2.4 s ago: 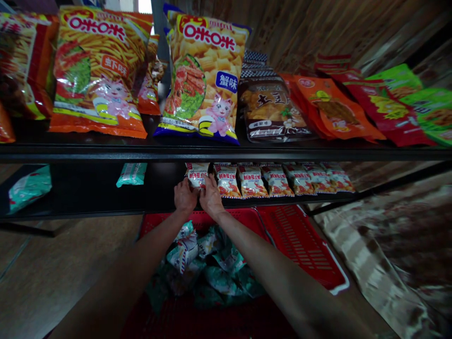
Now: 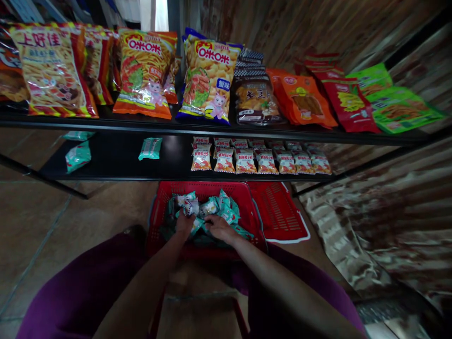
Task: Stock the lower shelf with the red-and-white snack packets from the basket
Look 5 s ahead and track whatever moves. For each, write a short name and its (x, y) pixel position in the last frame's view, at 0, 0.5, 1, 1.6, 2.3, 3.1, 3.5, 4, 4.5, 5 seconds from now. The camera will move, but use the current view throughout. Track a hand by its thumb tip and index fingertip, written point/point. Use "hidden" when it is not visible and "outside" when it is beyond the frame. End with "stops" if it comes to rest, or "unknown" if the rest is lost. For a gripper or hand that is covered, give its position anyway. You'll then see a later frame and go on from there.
red-and-white snack packet: (189, 204) (195, 209) (205, 198) (195, 199) (198, 205) (200, 209) (199, 208) (205, 207) (206, 206) (198, 196)
right hand: (206, 223)/(201, 220) (201, 221)/(201, 200) (209, 205)/(209, 193) (204, 197)/(200, 192) (209, 190)/(209, 189) (209, 189)/(209, 188) (208, 187)/(209, 187) (211, 184)/(212, 185) (213, 183)/(214, 184) (208, 185)/(207, 188)

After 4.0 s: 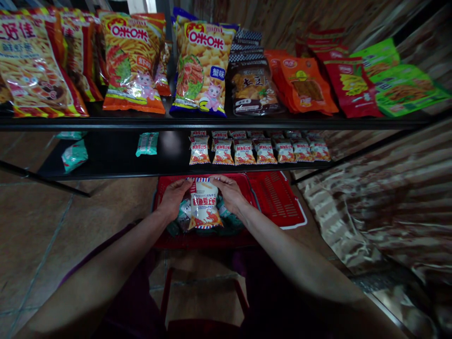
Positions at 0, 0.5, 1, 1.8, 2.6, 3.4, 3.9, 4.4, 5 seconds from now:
red-and-white snack packet: (205, 202) (206, 201) (197, 191) (198, 186) (210, 185) (217, 193) (218, 196) (210, 206) (192, 177)
left hand: (197, 180)/(194, 184) (202, 186)/(200, 190) (188, 177)/(187, 180) (185, 172)/(189, 178) (197, 193)/(200, 186) (202, 190)/(201, 191) (205, 201)/(205, 193) (212, 197)/(209, 194) (182, 174)/(183, 172)
right hand: (210, 179)/(211, 179) (212, 177)/(213, 178) (207, 180)/(206, 183) (202, 188)/(203, 177) (217, 172)/(219, 162) (220, 170)/(224, 171) (215, 175)/(220, 176) (204, 186)/(205, 179) (205, 187)/(208, 188)

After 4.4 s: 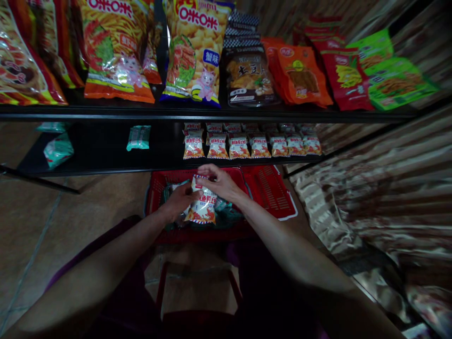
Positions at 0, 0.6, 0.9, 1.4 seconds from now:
red-and-white snack packet: (203, 201) (185, 171) (187, 175) (196, 174)
left hand: (206, 191)/(203, 189) (175, 169)/(176, 166) (173, 166)/(177, 166) (183, 170)/(190, 170)
right hand: (197, 180)/(198, 173) (198, 181)/(202, 182) (196, 184)/(203, 185) (201, 181)/(207, 182)

